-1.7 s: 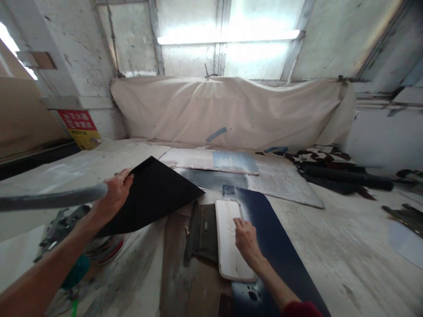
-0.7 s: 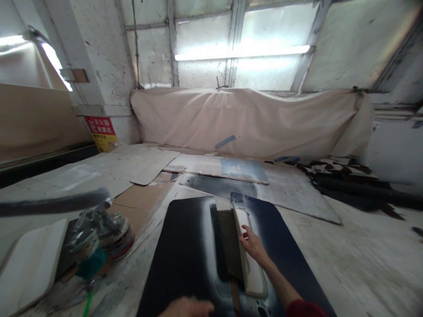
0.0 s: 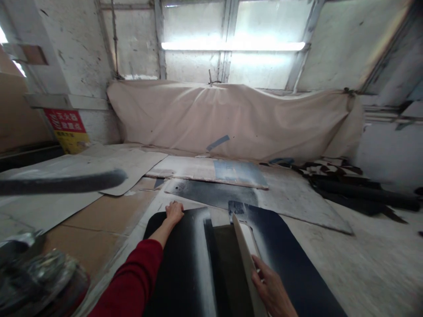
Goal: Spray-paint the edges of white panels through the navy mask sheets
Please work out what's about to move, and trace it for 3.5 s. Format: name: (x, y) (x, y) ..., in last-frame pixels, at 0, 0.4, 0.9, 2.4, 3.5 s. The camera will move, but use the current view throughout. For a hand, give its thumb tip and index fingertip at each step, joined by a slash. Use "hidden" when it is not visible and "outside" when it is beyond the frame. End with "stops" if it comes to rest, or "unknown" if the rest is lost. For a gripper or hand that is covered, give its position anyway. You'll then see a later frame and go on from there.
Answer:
dark navy-black mask sheet: (185, 269) (191, 263) (199, 266) hidden (181, 312)
white rounded rectangular panel: (250, 262) (250, 267) (249, 261) (253, 289) (254, 286)
left hand: (185, 211)/(182, 208) (199, 199)/(196, 197) (205, 204)/(201, 203) unknown
right hand: (252, 270)/(248, 257) (253, 271)/(247, 256) (246, 268)/(240, 256) (235, 277)/(234, 273) (247, 298)/(236, 284)

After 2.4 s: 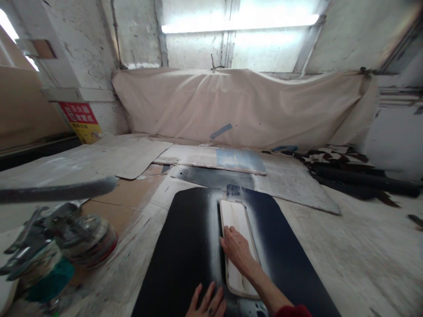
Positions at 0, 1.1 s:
right hand: (225, 237)/(225, 235) (233, 251)/(226, 243)

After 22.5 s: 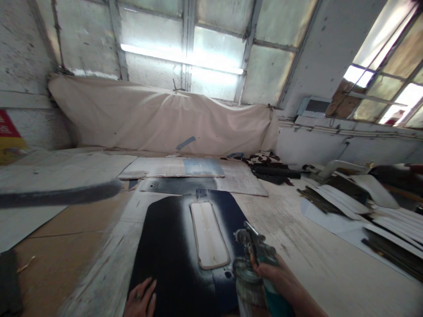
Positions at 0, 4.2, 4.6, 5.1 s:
spray gun with teal handle and metal cup: (254, 269) (216, 222) (206, 223) (206, 227)
right hand: (258, 267)/(254, 264) (213, 203)/(211, 203) (204, 204)/(203, 205) (203, 209)/(202, 209)

